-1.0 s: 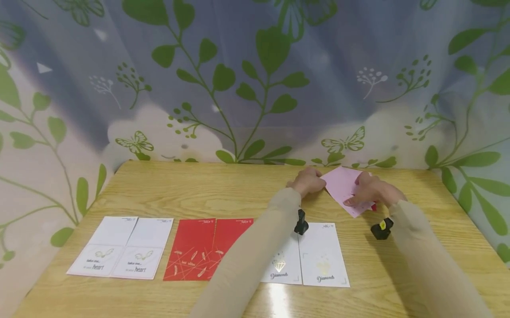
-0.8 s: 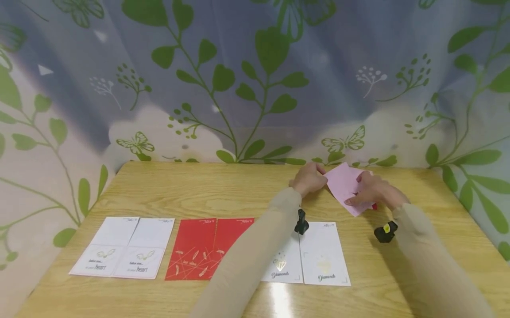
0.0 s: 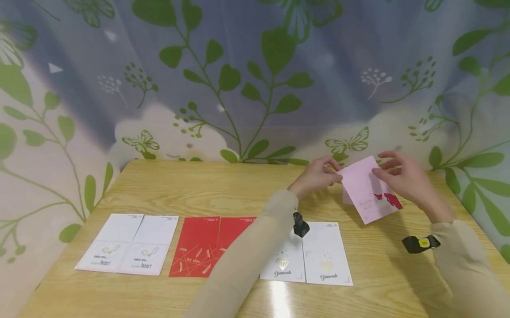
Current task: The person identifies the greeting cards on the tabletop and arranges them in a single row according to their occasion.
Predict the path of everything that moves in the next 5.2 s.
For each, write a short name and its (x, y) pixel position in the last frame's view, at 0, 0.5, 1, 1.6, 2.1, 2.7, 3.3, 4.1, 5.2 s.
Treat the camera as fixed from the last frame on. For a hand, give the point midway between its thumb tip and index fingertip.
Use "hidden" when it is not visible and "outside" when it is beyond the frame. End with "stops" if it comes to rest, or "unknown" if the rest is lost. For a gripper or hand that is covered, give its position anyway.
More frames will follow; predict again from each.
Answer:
pink unicorn greeting card: (369, 189) (379, 204) (385, 225) (382, 246) (378, 249) (373, 251) stops
pink unicorn greeting card: hidden (362, 186) (362, 186) (362, 186) (362, 186) (362, 186) (362, 186) (362, 186) (355, 194)
left hand: (337, 174) (343, 184) (350, 200) (352, 216) (348, 219) (343, 220) (342, 221) (343, 213) (337, 209)
right hand: (368, 163) (374, 172) (375, 194) (375, 212) (374, 219) (370, 222) (368, 223) (370, 218) (359, 190)

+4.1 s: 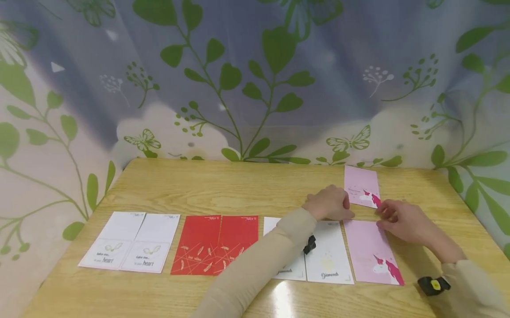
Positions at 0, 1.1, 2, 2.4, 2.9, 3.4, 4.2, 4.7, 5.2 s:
pink unicorn greeting card: (362, 186) (355, 193) (356, 191) (358, 183) (369, 193) (398, 217) (420, 242) (417, 247) (414, 248)
left hand: (344, 212) (338, 208) (339, 207) (338, 175) (350, 170) (367, 191) (383, 216) (381, 222) (380, 222)
right hand: (371, 217) (361, 189) (366, 176) (367, 165) (377, 173) (396, 190) (413, 212) (413, 219) (411, 221)

